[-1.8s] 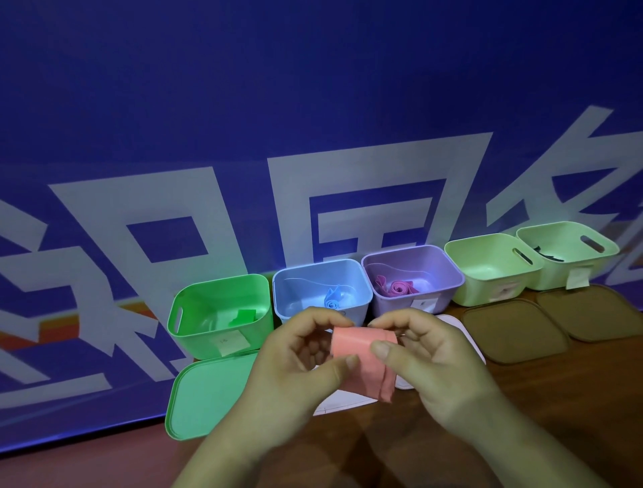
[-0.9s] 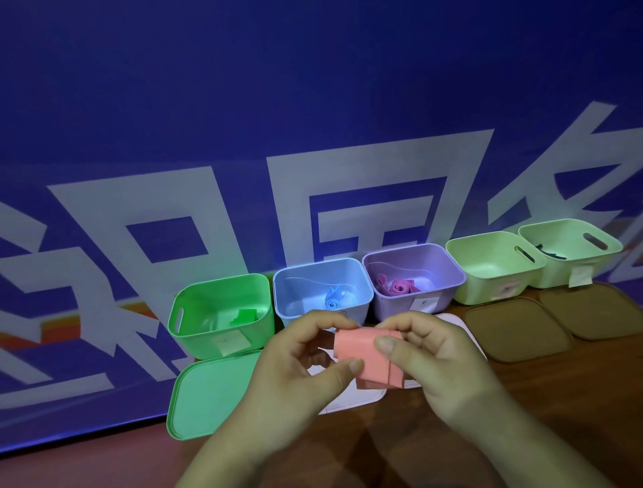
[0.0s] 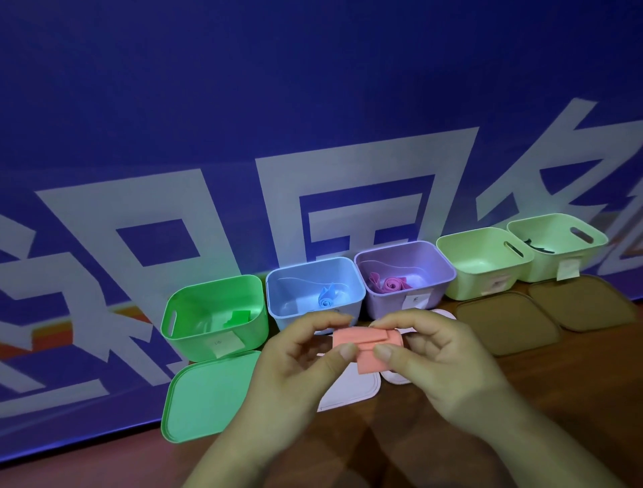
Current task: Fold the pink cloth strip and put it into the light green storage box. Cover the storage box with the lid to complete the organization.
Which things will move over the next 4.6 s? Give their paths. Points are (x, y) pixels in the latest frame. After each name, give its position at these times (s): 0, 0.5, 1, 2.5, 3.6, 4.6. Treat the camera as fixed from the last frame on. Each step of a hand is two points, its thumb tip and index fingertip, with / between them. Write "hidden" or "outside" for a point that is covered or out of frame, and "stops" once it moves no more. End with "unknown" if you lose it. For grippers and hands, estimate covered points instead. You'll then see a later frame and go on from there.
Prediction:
pink cloth strip: (367, 345) (424, 337) (465, 281) (473, 264) (473, 264) hidden
brown lid: (507, 323) (507, 323) (507, 323) (497, 335) (512, 300) (483, 256)
left hand: (354, 351)/(355, 324) (425, 342)/(420, 320) (468, 276)/(470, 264) (513, 355)/(505, 333) (501, 263)/(499, 248) (503, 269)/(474, 234)
right hand: (376, 354)/(374, 327) (437, 348)/(438, 320) (493, 281)/(489, 268) (541, 364)/(528, 347) (561, 262)/(556, 239) (517, 260)/(516, 224)

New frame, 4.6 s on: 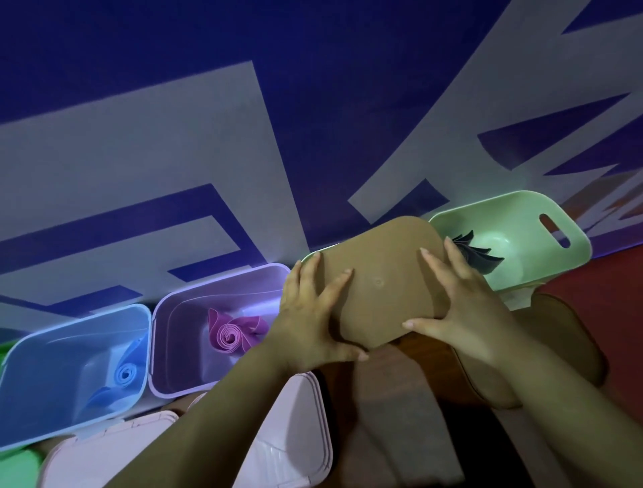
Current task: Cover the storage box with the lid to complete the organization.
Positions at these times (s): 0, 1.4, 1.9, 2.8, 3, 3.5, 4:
brown lid: (551, 342) (551, 342) (551, 342) (551, 342) (542, 346) (580, 342) (629, 309)
left hand: (370, 353)/(347, 266) (350, 339)/(337, 279) (320, 470)/(305, 388) (533, 439)/(489, 372) (551, 427)/(513, 363) (570, 385)/(523, 325) (634, 366)/(563, 266)
right hand: (405, 326)/(425, 245) (404, 313)/(420, 263) (403, 456)/(426, 383) (592, 416)/(585, 355) (586, 408)/(573, 346) outside/(635, 326) outside

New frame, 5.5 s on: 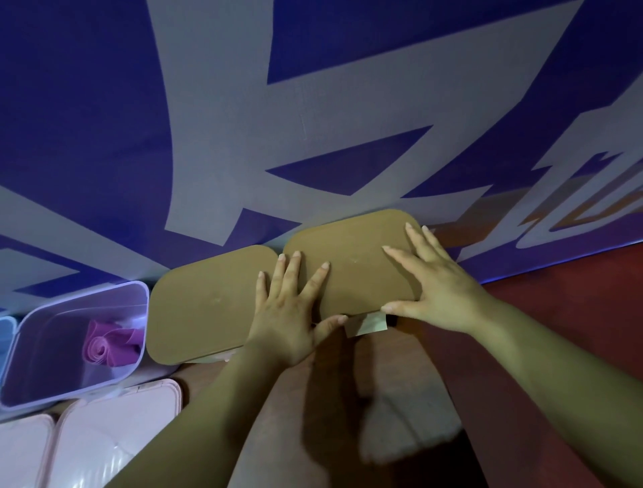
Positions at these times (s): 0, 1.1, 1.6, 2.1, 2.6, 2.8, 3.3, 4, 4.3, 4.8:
pale pink lid: (111, 435) (111, 435) (111, 435) (111, 435) (111, 435) (111, 435) (95, 457) outside outside outside
left hand: (342, 313)/(324, 260) (333, 306)/(321, 261) (250, 379)/(232, 322) outside outside outside outside outside outside outside
right hand: (385, 307)/(387, 242) (386, 280)/(387, 239) (330, 347)/(336, 291) outside/(151, 429) outside/(138, 447) outside/(136, 452) outside outside outside outside

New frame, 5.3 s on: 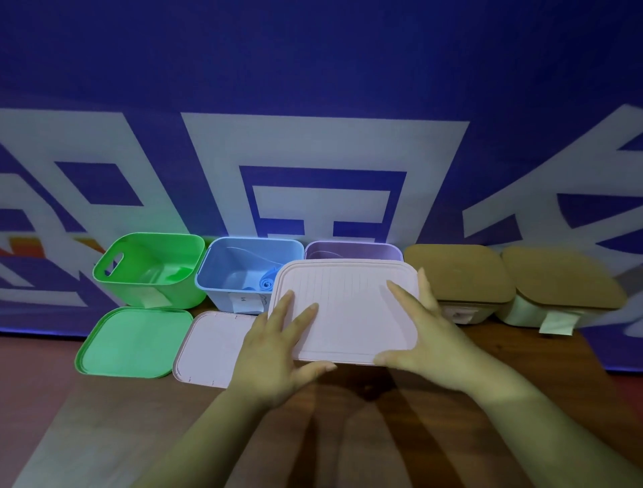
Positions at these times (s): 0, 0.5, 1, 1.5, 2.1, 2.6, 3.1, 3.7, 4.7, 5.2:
pale pink lid: (347, 311) (357, 295) (354, 264) stops
pale pink lid: (219, 349) (219, 349) (219, 349) (219, 349) (219, 349) (219, 349) (219, 349) (219, 349) (243, 355) (247, 369)
left hand: (331, 359)/(312, 302) (345, 332)/(325, 284) (343, 291)/(327, 257) (348, 293)/(331, 260) (346, 286)/(335, 255) (348, 288)/(338, 254) (336, 302)/(325, 266) (291, 420)/(264, 373) (197, 403)/(202, 371) (198, 416)/(206, 377)
right hand: (375, 361)/(392, 279) (385, 341)/(387, 282) (376, 293)/(379, 252) (378, 296)/(383, 256) (381, 285)/(382, 257) (377, 289)/(377, 249) (372, 305)/(374, 262) (354, 396)/(351, 342) (246, 394)/(260, 359) (266, 425)/(278, 400)

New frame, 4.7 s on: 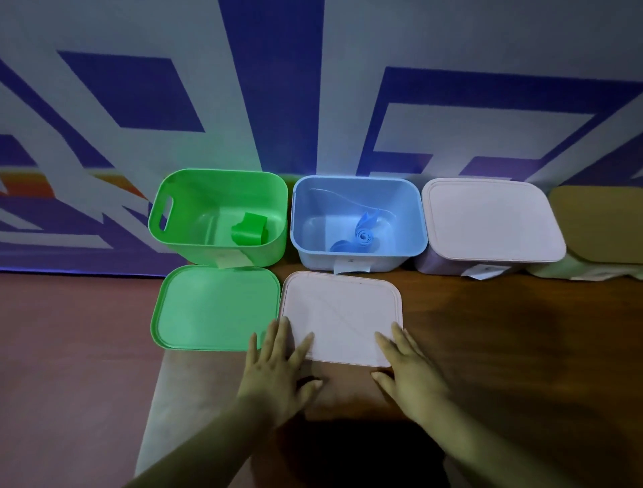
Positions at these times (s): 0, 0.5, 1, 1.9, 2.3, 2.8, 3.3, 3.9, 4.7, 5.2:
pale pink lid: (342, 318) (353, 336) (382, 376) (367, 255) (355, 227) (357, 219) stops
left hand: (320, 383)/(306, 341) (329, 400)/(322, 353) (337, 340)/(325, 316) (352, 311)/(341, 239) (343, 268)/(332, 212) (351, 255)/(333, 200) (347, 255)/(332, 204) (349, 251)/(333, 200) (351, 253)/(337, 200) (351, 242)/(336, 194)
right hand: (371, 369)/(375, 328) (397, 400)/(405, 373) (437, 330)/(431, 302) (422, 204)/(424, 192) (386, 215)/(393, 183) (390, 235)/(391, 201) (388, 259)/(388, 208) (390, 256)/(392, 213) (395, 256)/(399, 220) (395, 238)/(393, 212)

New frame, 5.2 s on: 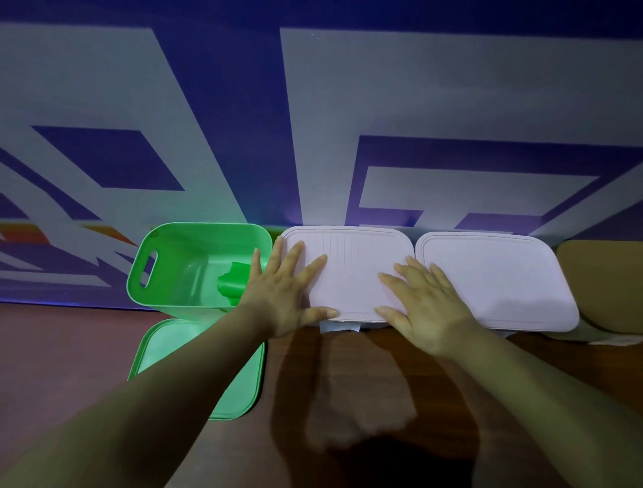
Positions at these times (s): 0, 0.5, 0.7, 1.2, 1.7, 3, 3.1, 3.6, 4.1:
green lid: (196, 368) (196, 368) (196, 368) (196, 368) (196, 368) (142, 393) (131, 384) (170, 322) (189, 269)
left hand: (334, 307)/(321, 251) (333, 307)/(322, 253) (327, 314)/(316, 258) outside/(198, 427) (145, 469)/(129, 409) (89, 390)/(39, 328) (98, 399)/(60, 323) (135, 391)/(132, 301) (172, 316)/(160, 258)
right hand: (381, 305)/(383, 269) (372, 300)/(381, 252) (371, 306)/(383, 255) (329, 441)/(330, 372) (228, 441)/(240, 383) (160, 345)/(153, 318) (163, 325)/(156, 296) (231, 252)/(227, 245) (210, 296)/(222, 240)

